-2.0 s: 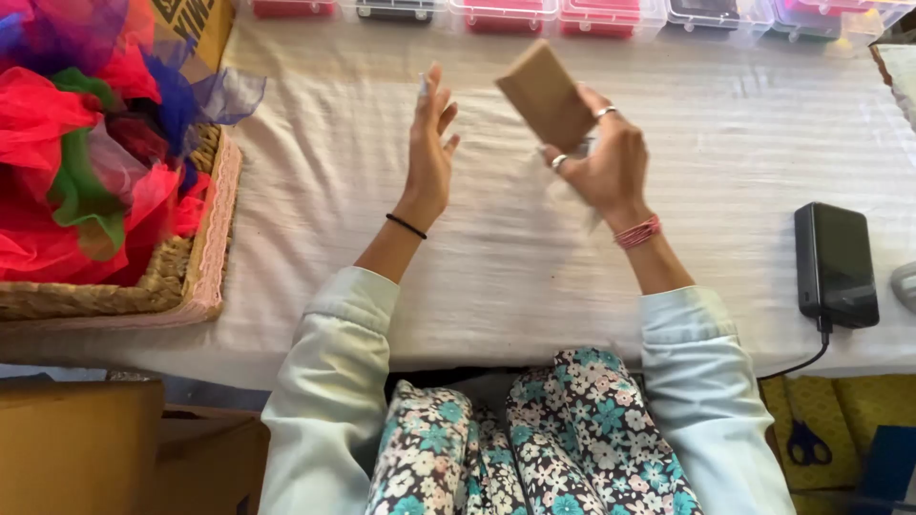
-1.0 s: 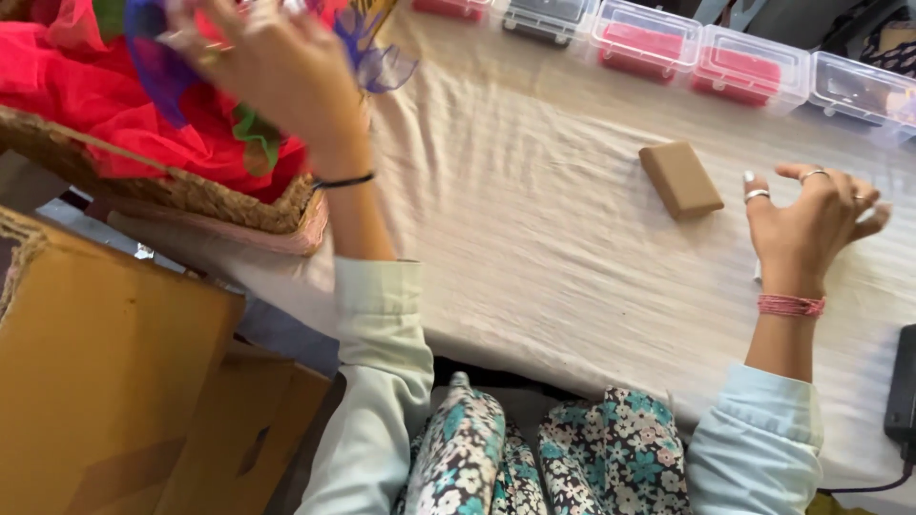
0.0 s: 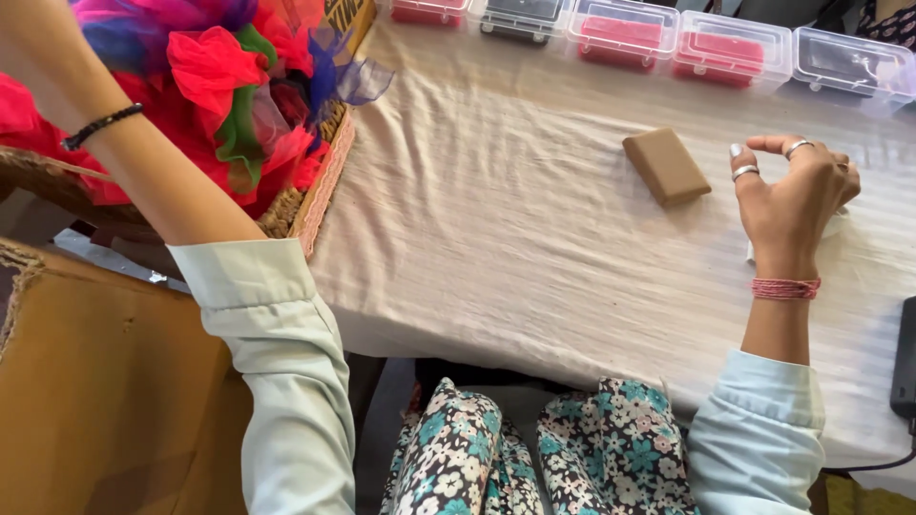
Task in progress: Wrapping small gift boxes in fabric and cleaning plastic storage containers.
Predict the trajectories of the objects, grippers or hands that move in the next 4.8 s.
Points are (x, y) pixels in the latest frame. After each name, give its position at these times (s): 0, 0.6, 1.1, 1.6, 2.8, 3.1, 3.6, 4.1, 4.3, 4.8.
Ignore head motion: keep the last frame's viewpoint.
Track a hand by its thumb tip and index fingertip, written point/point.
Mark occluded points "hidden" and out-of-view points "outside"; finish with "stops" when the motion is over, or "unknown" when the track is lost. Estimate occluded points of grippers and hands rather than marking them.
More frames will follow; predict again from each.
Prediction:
small brown cardboard box: (666, 166) (665, 169) (680, 177) (627, 138) (629, 137) (603, 176) (606, 191) stops
sheer blue fabric piece: hidden (599, 148) (591, 187) (592, 211) (599, 207) (599, 192) stops
right hand: (745, 170)/(749, 158) (679, 179)/(703, 158) (671, 211)/(715, 168) (660, 181)/(647, 153) (650, 197)/(658, 149) (617, 221)/(631, 177) (620, 239)/(623, 185) (612, 235)/(618, 182) stops

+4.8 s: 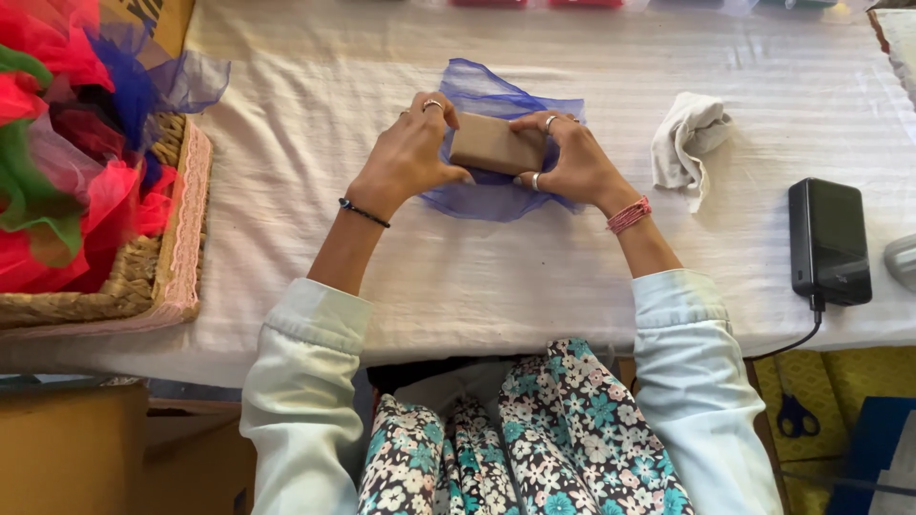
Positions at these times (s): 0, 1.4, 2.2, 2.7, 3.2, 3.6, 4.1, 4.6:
small brown cardboard box: (495, 145) (499, 169) (499, 169) (499, 169) (508, 182) stops
left hand: (462, 179)/(451, 129) (463, 134)/(461, 124) (469, 150)/(469, 140) (462, 148)/(464, 143) (511, 170)/(509, 152) (501, 162)/(499, 152) stops
right hand: (521, 185)/(513, 126) (548, 127)/(544, 122) (538, 136)/(537, 137) (534, 152)/(534, 147) (535, 151)/(535, 143) (560, 183)/(574, 163) (564, 180)/(561, 172) (599, 136)/(597, 126)

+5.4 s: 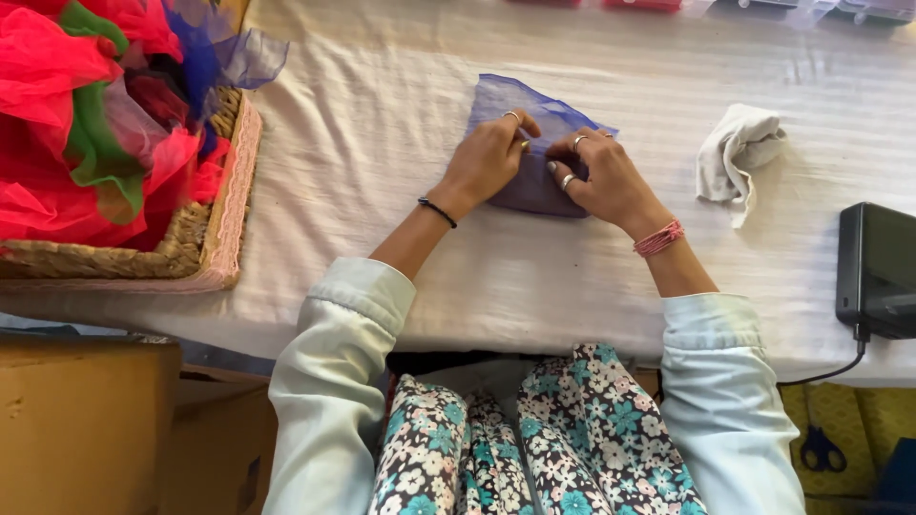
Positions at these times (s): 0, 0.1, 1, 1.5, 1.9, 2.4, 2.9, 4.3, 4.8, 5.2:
small brown cardboard box: (534, 183) (536, 184) (551, 192) (549, 188) (550, 183) (549, 181) (551, 188) (570, 162) (558, 178) (559, 175)
sheer blue fabric piece: (537, 146) (539, 146) (548, 148) (549, 139) (549, 146) (548, 156) (548, 184) (558, 160) (550, 172) (550, 171)
left hand: (521, 140)/(531, 132) (517, 137)/(525, 132) (532, 218)/(544, 156) (532, 218)/(547, 161) (536, 217)/(542, 165) (536, 211)/(527, 174) (525, 171)/(549, 123) (549, 166)/(546, 148) (540, 165)/(539, 143) (528, 152)/(531, 144)
right hand: (557, 168)/(551, 154) (558, 169)/(552, 154) (572, 136)/(596, 105) (581, 124)/(589, 102) (584, 137)/(578, 133) (558, 218)/(565, 168) (559, 217)/(560, 169) (569, 183)/(573, 154) (570, 171)/(589, 167) (578, 156)/(585, 142)

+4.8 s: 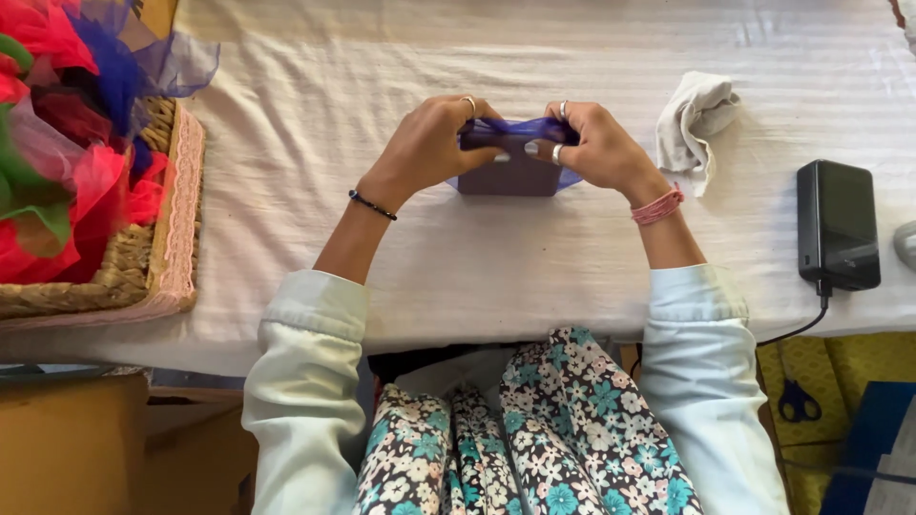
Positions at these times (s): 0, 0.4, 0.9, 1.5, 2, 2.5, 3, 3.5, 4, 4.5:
small brown cardboard box: (510, 160) (510, 157) (509, 156) (509, 161) (510, 141) (540, 79) (509, 105) stops
sheer blue fabric piece: (510, 154) (510, 154) (506, 155) (504, 161) (506, 141) (530, 72) (497, 97) (501, 101) (504, 109) (509, 110)
left hand: (498, 148)/(495, 125) (486, 135)/(488, 127) (465, 137)/(470, 124) (451, 173)/(454, 164) (445, 148)/(446, 141) (473, 86)/(467, 75) (466, 79)/(480, 77) (453, 70)/(467, 36) (442, 86)/(470, 78) (467, 82)/(486, 82)
right hand: (530, 152)/(549, 146) (537, 135)/(542, 121) (562, 158)/(533, 146) (531, 194)/(538, 147) (522, 175)/(513, 131) (533, 126)/(542, 88) (495, 155)/(502, 118) (497, 159)/(506, 121) stops

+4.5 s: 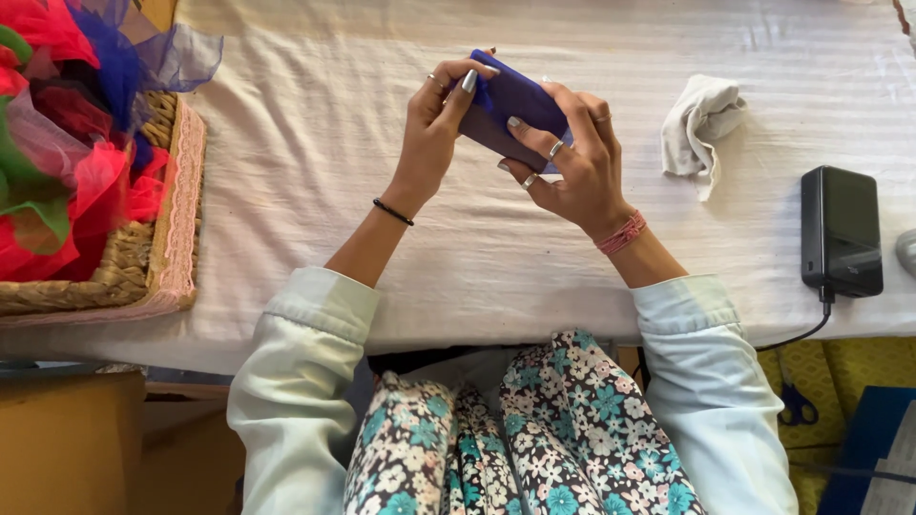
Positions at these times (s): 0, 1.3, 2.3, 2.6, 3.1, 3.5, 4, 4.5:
small brown cardboard box: (510, 112) (525, 103) (507, 124) (511, 125) (510, 130) (509, 129) (512, 124) (524, 128)
sheer blue fabric piece: (510, 110) (537, 99) (508, 124) (512, 125) (510, 130) (509, 129) (512, 124) (524, 128)
left hand: (468, 82)/(487, 82) (504, 127)/(503, 70) (486, 119)/(461, 84) (482, 110)/(473, 86) (483, 116)/(480, 102) (500, 143)/(484, 95) (496, 158)/(488, 96) (511, 134)/(514, 96)
right hand: (499, 161)/(510, 124) (594, 82)/(563, 88) (555, 120)/(553, 106) (552, 131)/(550, 108) (543, 118)/(534, 111) (541, 125)/(527, 89) (544, 158)/(524, 113) (563, 130)/(543, 111)

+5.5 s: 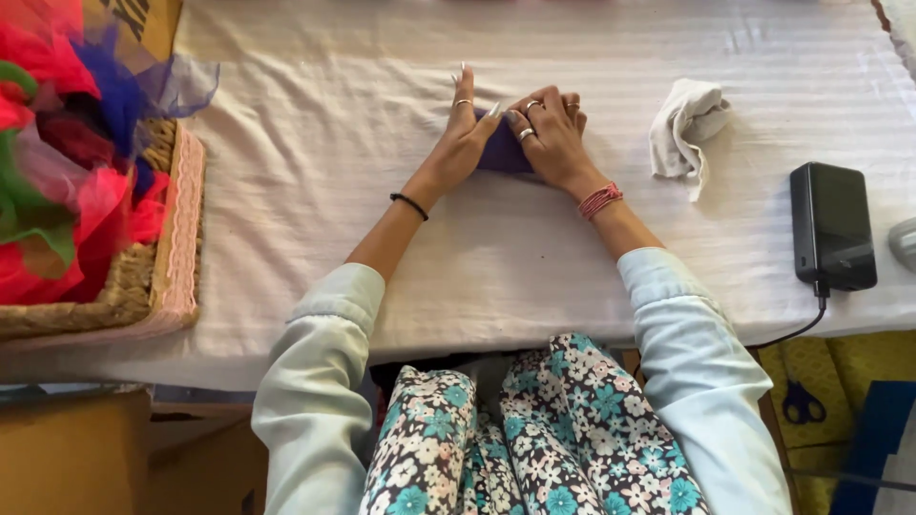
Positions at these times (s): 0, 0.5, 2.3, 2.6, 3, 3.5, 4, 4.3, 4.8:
small brown cardboard box: (508, 145) (442, 103) stops
sheer blue fabric piece: (508, 145) (442, 103) stops
white cleaning cloth: (687, 132) (687, 132) (687, 132) (687, 132) (687, 132) (687, 132) outside outside outside
empty clear plastic container: hidden hidden hidden hidden (429, 41) (493, 52) (454, 40) (468, 57) (474, 47)
left hand: (499, 114)/(468, 67) (421, 89)/(431, 100) unknown
right hand: (509, 119)/(511, 119) (548, 90)/(550, 93) (500, 65)/(503, 63) (495, 52)/(499, 50) (516, 42)/(498, 23) (569, 22)/(559, 0) (558, 52)/(570, 11) (455, 96)/(441, 34) (426, 132)/(427, 39)

